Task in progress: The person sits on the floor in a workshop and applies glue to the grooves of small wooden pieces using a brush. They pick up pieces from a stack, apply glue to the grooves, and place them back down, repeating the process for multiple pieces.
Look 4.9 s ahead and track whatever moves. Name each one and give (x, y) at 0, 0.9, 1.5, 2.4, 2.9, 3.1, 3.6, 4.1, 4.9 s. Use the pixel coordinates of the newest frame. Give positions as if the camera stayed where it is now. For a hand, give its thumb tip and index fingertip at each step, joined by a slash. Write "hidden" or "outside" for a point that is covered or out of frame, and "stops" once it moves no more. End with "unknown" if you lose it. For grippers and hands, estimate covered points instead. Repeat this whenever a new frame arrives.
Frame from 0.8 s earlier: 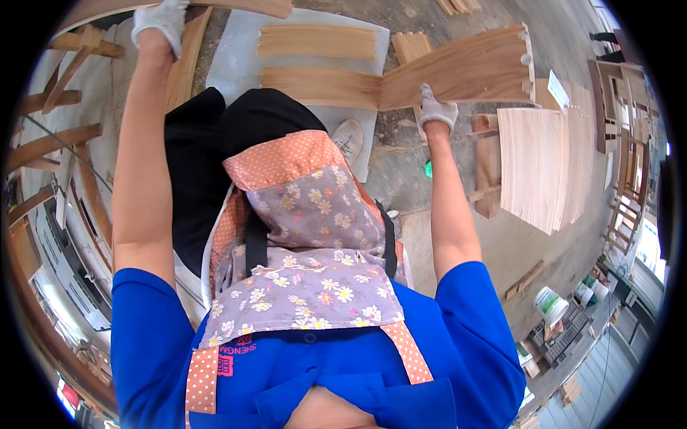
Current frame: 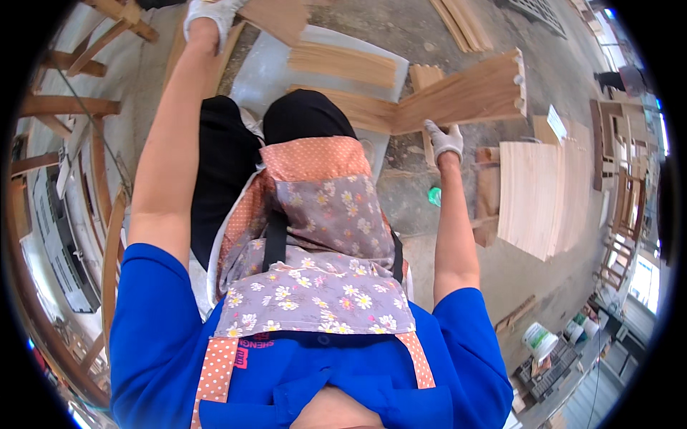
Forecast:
wide wooden panel with glued notched end: (464, 94) (480, 95) (480, 95) (468, 100) (464, 97) (464, 97) (466, 95) (460, 82) (441, 61)
wide wooden panel with glued notched end: (268, 15) outside outside (236, 38) (231, 53) (232, 55) (235, 55) (246, 45) (247, 31)
left hand: outside outside outside (267, 42)/(254, 42) (261, 66)/(249, 66) (262, 72)/(247, 72) (268, 72)/(255, 73) (276, 71)/(263, 72) (278, 73)/(264, 74)
right hand: (427, 122)/(439, 114) outside (378, 131)/(385, 145) (454, 104)/(466, 106) (451, 101)/(465, 104) (452, 102)/(466, 105) (450, 102)/(465, 104) (442, 91)/(457, 95) (422, 77)/(428, 84)

